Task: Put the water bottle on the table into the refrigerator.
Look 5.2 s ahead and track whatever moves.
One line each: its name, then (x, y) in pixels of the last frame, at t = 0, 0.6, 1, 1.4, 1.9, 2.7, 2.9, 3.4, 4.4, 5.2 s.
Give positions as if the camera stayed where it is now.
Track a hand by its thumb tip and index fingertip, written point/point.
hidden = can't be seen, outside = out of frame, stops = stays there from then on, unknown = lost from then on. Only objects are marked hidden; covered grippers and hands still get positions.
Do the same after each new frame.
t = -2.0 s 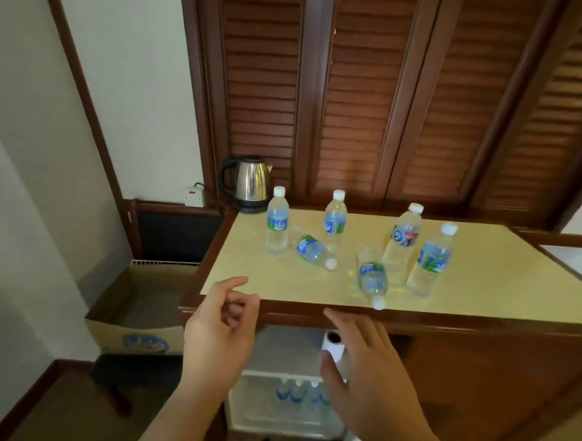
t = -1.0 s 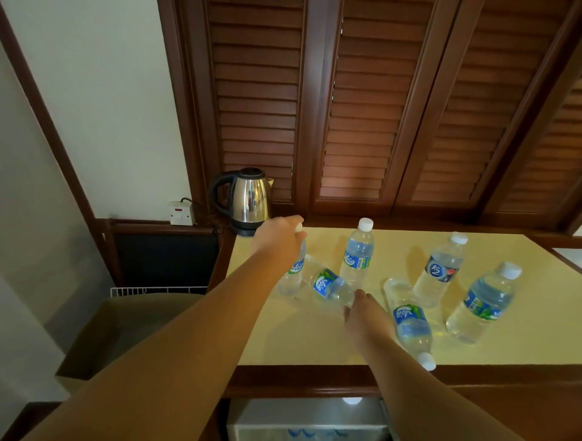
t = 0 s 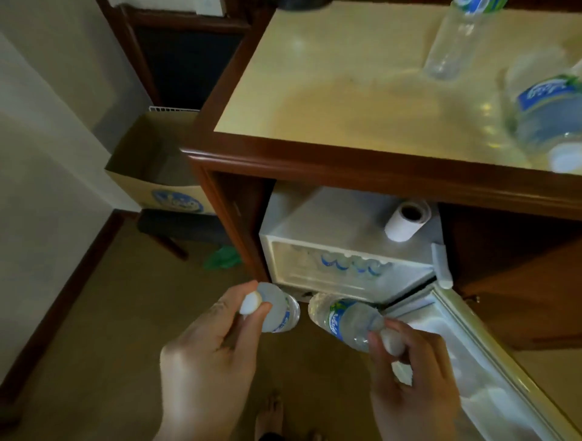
clear water bottle with blue-green label: (274, 308) (280, 296) (283, 299) (286, 291) (296, 261) (297, 247) (297, 244) (294, 251) stops
clear water bottle with blue-green label: (348, 321) (310, 276) (307, 261) (308, 256) stops
clear water bottle with blue-green label: (462, 27) (462, 27) (462, 27) (462, 27) (462, 27) (462, 27) (462, 27) (462, 27) (462, 27) (508, 19)
clear water bottle with blue-green label: (548, 107) (548, 107) (548, 107) (548, 107) (548, 107) (548, 107) (548, 107) (548, 107) (548, 107) outside
left hand: (267, 313)/(261, 289) (278, 295)/(279, 287) (278, 298)/(279, 297) (283, 289)/(284, 284) (293, 262)/(296, 256) (294, 246)/(299, 238) (295, 250)/(298, 237) (297, 283)/(296, 266) outside outside
right hand: (371, 333)/(380, 325) (313, 272)/(315, 264) (309, 259)/(310, 251) (311, 253)/(311, 244) (313, 257)/(311, 249) (333, 250)/(335, 235) (334, 249)/(334, 235) (335, 260)/(338, 233) outside outside

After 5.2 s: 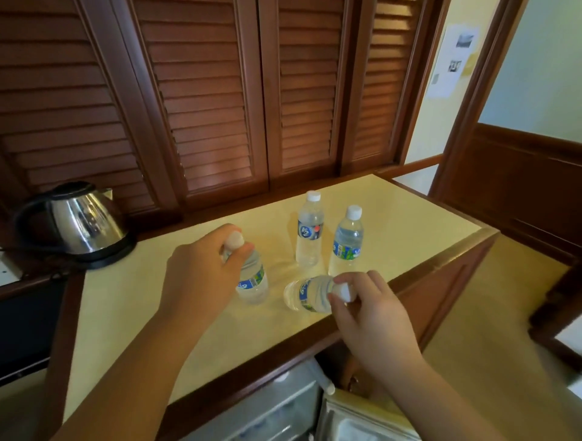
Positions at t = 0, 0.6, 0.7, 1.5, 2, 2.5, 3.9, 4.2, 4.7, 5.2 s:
clear water bottle with blue-green label: (248, 272) outside outside outside outside outside hidden hidden hidden hidden
clear water bottle with blue-green label: (314, 294) outside outside outside outside outside hidden hidden hidden hidden
clear water bottle with blue-red label: (309, 230) (309, 230) (309, 230) (309, 230) (309, 230) (309, 230) (309, 230) (309, 230) (310, 235) (339, 309)
clear water bottle with blue-green label: (346, 245) (346, 245) (346, 245) (346, 245) (346, 245) (346, 245) (346, 245) (346, 245) (350, 253) (435, 365)
left hand: (248, 244)/(242, 237) outside outside outside outside outside outside/(343, 435) (300, 315)/(286, 281) (327, 201)/(319, 187) (371, 300)/(359, 278)
right hand: (333, 298)/(337, 284) outside outside outside outside outside outside/(422, 397) (358, 281)/(369, 236) (350, 221)/(357, 208) (463, 351)/(479, 339)

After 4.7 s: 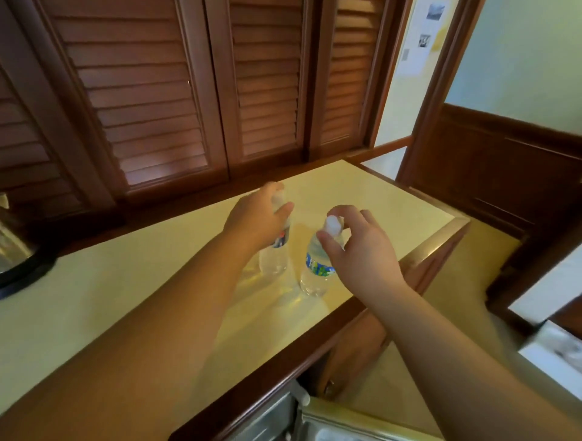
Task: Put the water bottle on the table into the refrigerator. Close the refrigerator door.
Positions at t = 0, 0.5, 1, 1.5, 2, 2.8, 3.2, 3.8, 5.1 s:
clear water bottle with blue-red label: (276, 236) (304, 327) outside outside outside outside outside outside outside
clear water bottle with blue-green label: (321, 258) (413, 383) outside outside outside outside outside outside hidden
white mini refrigerator door: (359, 427) (359, 427) (359, 427) (359, 427) (359, 427) (359, 427) (359, 427) (359, 427) outside
left hand: (292, 203)/(282, 184) (351, 357)/(334, 323) outside outside outside outside outside outside outside
right hand: (320, 230)/(328, 213) (464, 403)/(483, 388) outside outside outside outside outside outside outside

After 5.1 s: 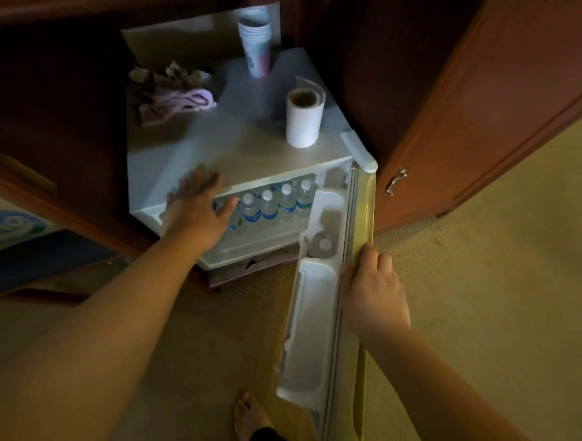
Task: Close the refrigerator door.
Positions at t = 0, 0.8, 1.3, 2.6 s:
white mini refrigerator door: (336, 305) (300, 286) (281, 224) (271, 221)
left hand: (233, 197)/(218, 171) (222, 201)/(212, 176) (200, 200)/(188, 180) (209, 214)/(164, 185)
right hand: (349, 263)/(367, 247) (296, 275)/(293, 239) (245, 228)/(248, 190) (246, 237)/(251, 179)

